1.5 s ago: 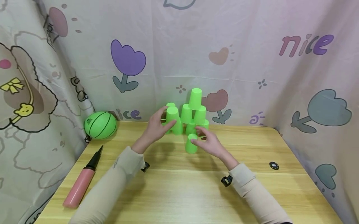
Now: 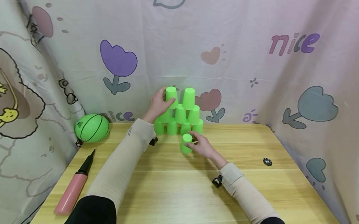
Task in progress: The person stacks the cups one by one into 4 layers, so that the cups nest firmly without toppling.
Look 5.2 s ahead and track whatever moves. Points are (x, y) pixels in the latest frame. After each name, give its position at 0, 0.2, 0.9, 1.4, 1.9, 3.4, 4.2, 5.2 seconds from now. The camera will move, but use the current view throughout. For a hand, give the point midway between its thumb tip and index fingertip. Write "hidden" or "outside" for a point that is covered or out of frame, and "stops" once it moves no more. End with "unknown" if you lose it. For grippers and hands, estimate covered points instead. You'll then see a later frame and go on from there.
green plastic cup: (186, 144) (186, 144) (186, 144) (186, 144) (186, 144) (188, 136) (185, 90) (181, 79)
left hand: (167, 92) (168, 92) (168, 92) (166, 90) (150, 105) (153, 119) stops
right hand: (183, 139) (183, 139) (183, 139) (183, 139) (183, 140) (184, 131) (180, 85) (178, 70)

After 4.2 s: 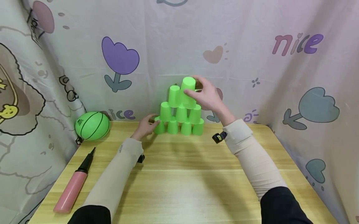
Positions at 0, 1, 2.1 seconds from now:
green plastic cup: (188, 90) (184, 78) (183, 79)
right hand: (183, 84) (180, 69) (179, 70)

